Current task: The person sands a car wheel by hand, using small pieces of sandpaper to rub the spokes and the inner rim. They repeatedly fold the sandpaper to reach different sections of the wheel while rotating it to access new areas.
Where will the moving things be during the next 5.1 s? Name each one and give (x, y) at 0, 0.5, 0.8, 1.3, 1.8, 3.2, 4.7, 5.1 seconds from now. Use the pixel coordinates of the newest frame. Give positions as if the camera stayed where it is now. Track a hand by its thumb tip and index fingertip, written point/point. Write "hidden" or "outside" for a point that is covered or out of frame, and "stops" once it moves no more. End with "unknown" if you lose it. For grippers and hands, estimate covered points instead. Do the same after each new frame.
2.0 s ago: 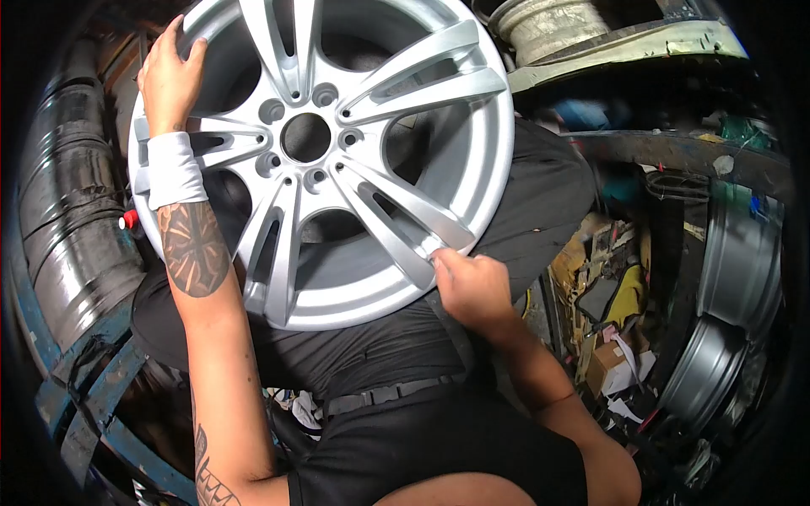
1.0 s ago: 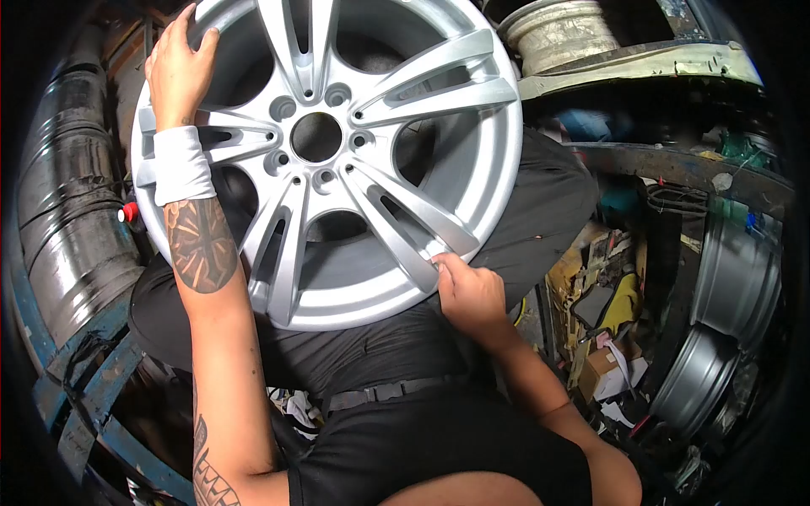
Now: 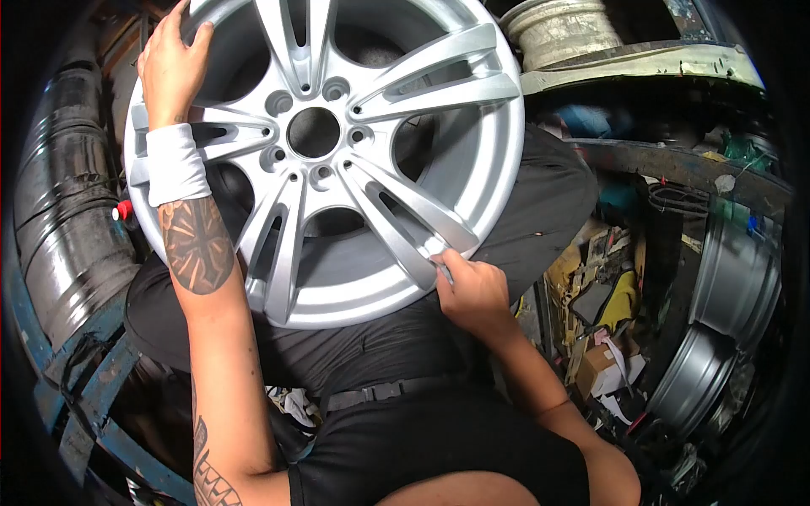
silver alloy car wheel: (313, 133) (314, 133) (315, 133) (314, 133) (314, 103) (304, 65) stops
small worn piece of gray sandpaper: (443, 269) (448, 269) (446, 264) (418, 206) (437, 168) (413, 195) (346, 74) (353, 87)
left hand: (204, 24)/(181, 4) (198, 29)/(180, 5) (199, 27)/(184, 2) (147, 170)/(156, 188) (120, 129)/(136, 129) (387, 198)/(391, 184) (324, 64)/(325, 59) (342, 66)/(339, 62)
right hand: (441, 270)/(440, 263) (444, 273)/(442, 263) (444, 270)/(442, 263) (425, 210)/(409, 207) (452, 169)/(425, 161) (428, 241)/(387, 222) (353, 61)/(343, 53) (370, 73)/(359, 64)

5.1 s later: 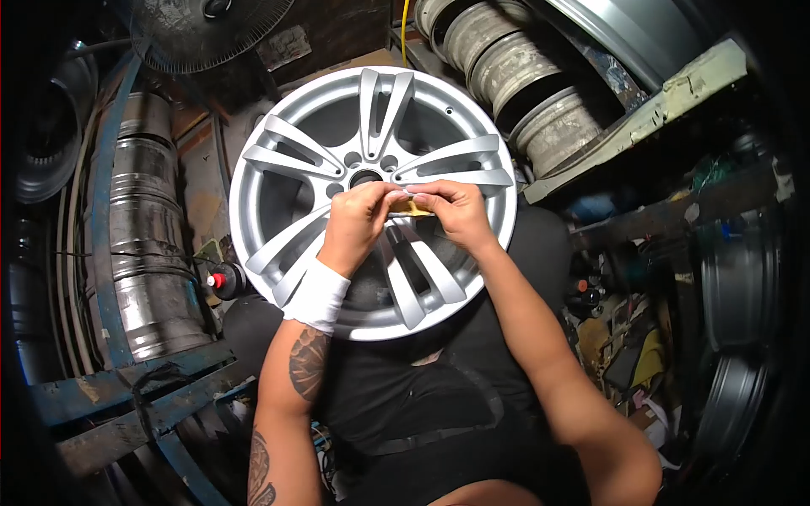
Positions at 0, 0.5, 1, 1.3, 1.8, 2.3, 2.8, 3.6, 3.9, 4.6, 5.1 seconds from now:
small worn piece of gray sandpaper: (406, 206) (431, 265) (419, 227) (422, 210) (421, 218) (436, 224) (436, 242) (418, 222) (426, 225) (438, 302) (433, 310)
left hand: (399, 193)/(397, 190) (418, 242)/(424, 239) (405, 226)/(398, 219) (411, 208)/(405, 199) (414, 215)/(410, 208) (425, 236)/(431, 198) (428, 249)/(433, 211) (419, 216)/(414, 213) (421, 221)/(419, 224) (403, 210)/(403, 209) (402, 213)/(403, 208)
right hand: (416, 196)/(408, 189) (447, 248)/(442, 244) (421, 211)/(414, 211) (422, 196)/(419, 199) (428, 211)/(425, 211) (429, 220)/(428, 203) (433, 225)/(435, 198) (424, 229)/(419, 225) (432, 230)/(433, 221) (432, 306)/(438, 304) (430, 311)/(436, 308)

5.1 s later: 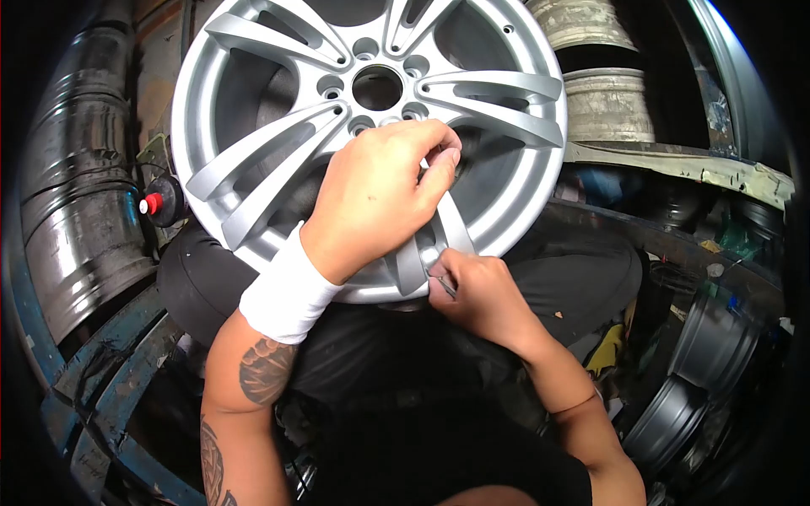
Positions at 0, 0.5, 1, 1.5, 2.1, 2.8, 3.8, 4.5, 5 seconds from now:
small worn piece of gray sandpaper: (443, 282) (442, 282) (443, 285) (455, 274) (459, 270) (454, 274) (486, 225) (482, 203) (475, 198)
left hand: (449, 155)/(448, 146) (440, 165)/(433, 158) (413, 194)/(398, 182) (406, 207)/(390, 195) (402, 198)/(389, 191) (408, 209)/(395, 195) (447, 228)/(437, 223) (472, 190)/(467, 172) (477, 195)/(470, 182)
right hand: (439, 283)/(447, 280) (435, 282)/(444, 274) (433, 284)/(445, 280) (441, 272)/(448, 271) (441, 276)/(446, 271) (439, 275)/(445, 272) (476, 228)/(467, 215) (484, 208)/(471, 189) (476, 214)/(475, 197)

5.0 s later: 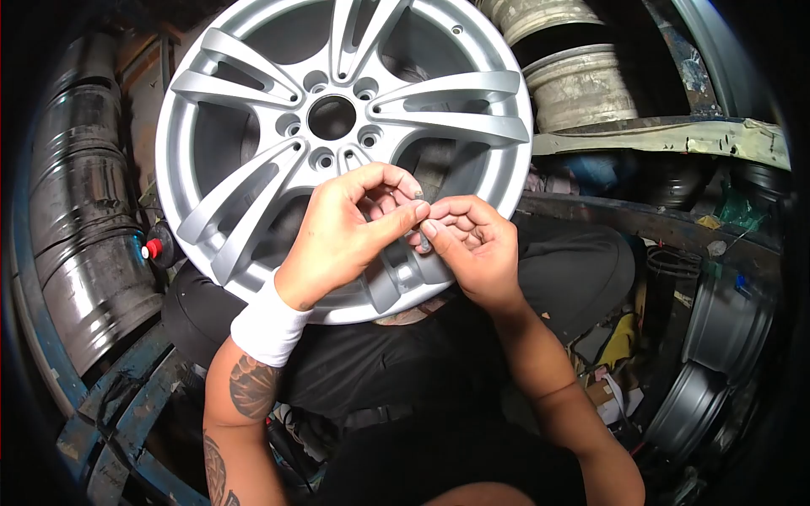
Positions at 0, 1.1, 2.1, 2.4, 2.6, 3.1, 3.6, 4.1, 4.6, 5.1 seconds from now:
small worn piece of gray sandpaper: (423, 215) (423, 261) (412, 302) (413, 298) (412, 297) (398, 293) (399, 295) (407, 287) (402, 297) (412, 293)
left hand: (420, 212)/(414, 200) (405, 198)/(382, 156) (368, 213)/(356, 178) (365, 212)/(355, 184) (351, 209)/(348, 185) (332, 214)/(333, 193) (323, 213)/(335, 189) (335, 227)/(358, 203) (343, 238)/(362, 220) (360, 242)/(377, 225)
right hand: (427, 230)/(425, 213) (423, 265)/(418, 246) (409, 300)/(412, 295) (406, 294)/(411, 291) (406, 295)/(412, 294) (402, 301)/(413, 307) (407, 305)/(416, 314) (412, 292)/(420, 299) (418, 309)/(419, 312) (426, 296)/(418, 287)

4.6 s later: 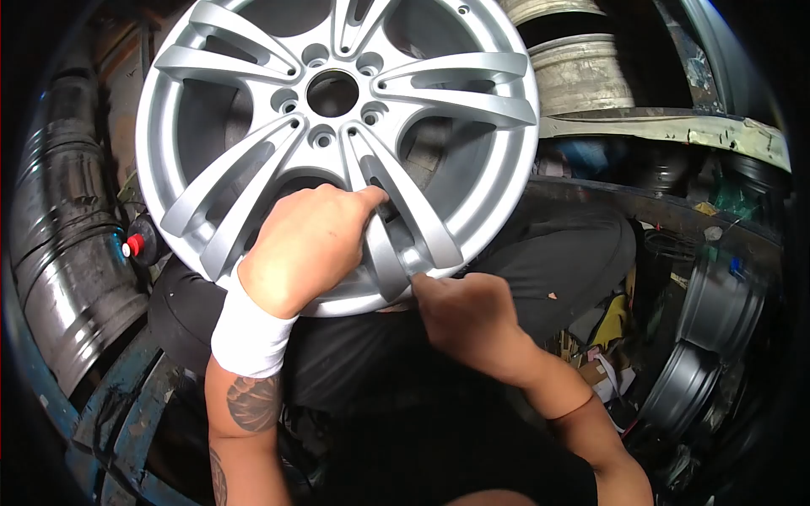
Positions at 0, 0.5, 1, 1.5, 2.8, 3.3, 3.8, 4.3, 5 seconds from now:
small worn piece of gray sandpaper: (414, 283) (429, 279) (305, 233) (350, 217) (486, 184) (458, 176) (425, 168) (420, 139) (431, 143)
left hand: (351, 221)/(371, 202) (372, 225)/(388, 207) (423, 160)/(474, 193) (378, 183)/(418, 187) (500, 262)/(476, 215) (489, 347)/(503, 302) (466, 242)/(461, 190) (420, 147)/(427, 131) (417, 145)/(395, 134)
right hand: (431, 296)/(432, 298) (444, 281)/(436, 272) (339, 250)/(310, 224) (398, 221)/(358, 219) (424, 151)/(372, 148) (413, 171)/(358, 174) (431, 192)/(381, 199) (431, 157)/(428, 144) (448, 139)/(459, 135)

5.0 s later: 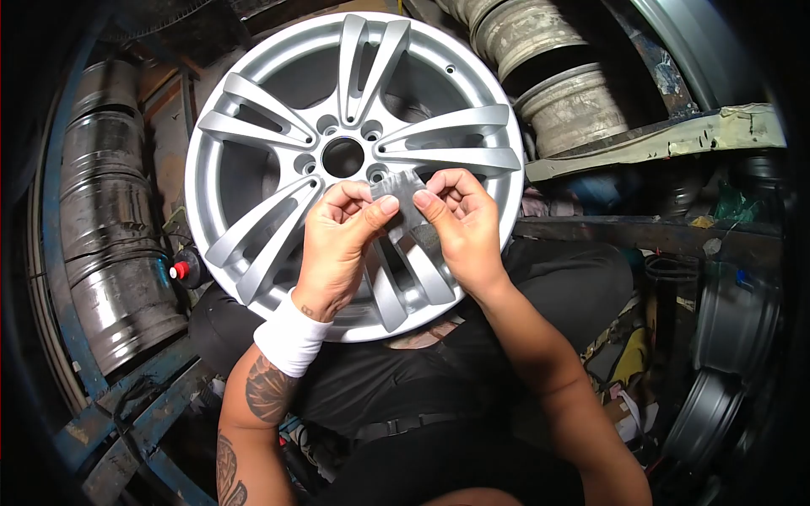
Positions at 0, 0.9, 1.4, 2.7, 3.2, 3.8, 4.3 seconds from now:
silver alloy car wheel: (343, 157) (343, 157) (339, 159) (345, 155) (319, 179) (347, 157) (347, 157)
small worn piece of gray sandpaper: (402, 200) (390, 216) (247, 427) hidden hidden hidden hidden
larger gray sandpaper sheet with yellow backing: hidden hidden hidden (233, 435) (199, 458) (430, 189) (424, 212)
left hand: (389, 203)/(374, 195) (379, 198)/(370, 163) (247, 440)/(252, 426) (237, 436)/(229, 437) (205, 446)/(204, 439) (393, 236)/(347, 105) (405, 200)/(400, 205)
right hand: (416, 196)/(427, 191) (396, 238)/(388, 198) (382, 259)/(364, 230) (399, 270)/(373, 242) (372, 330)/(342, 290) (433, 241)/(424, 186) (421, 234)/(420, 198)

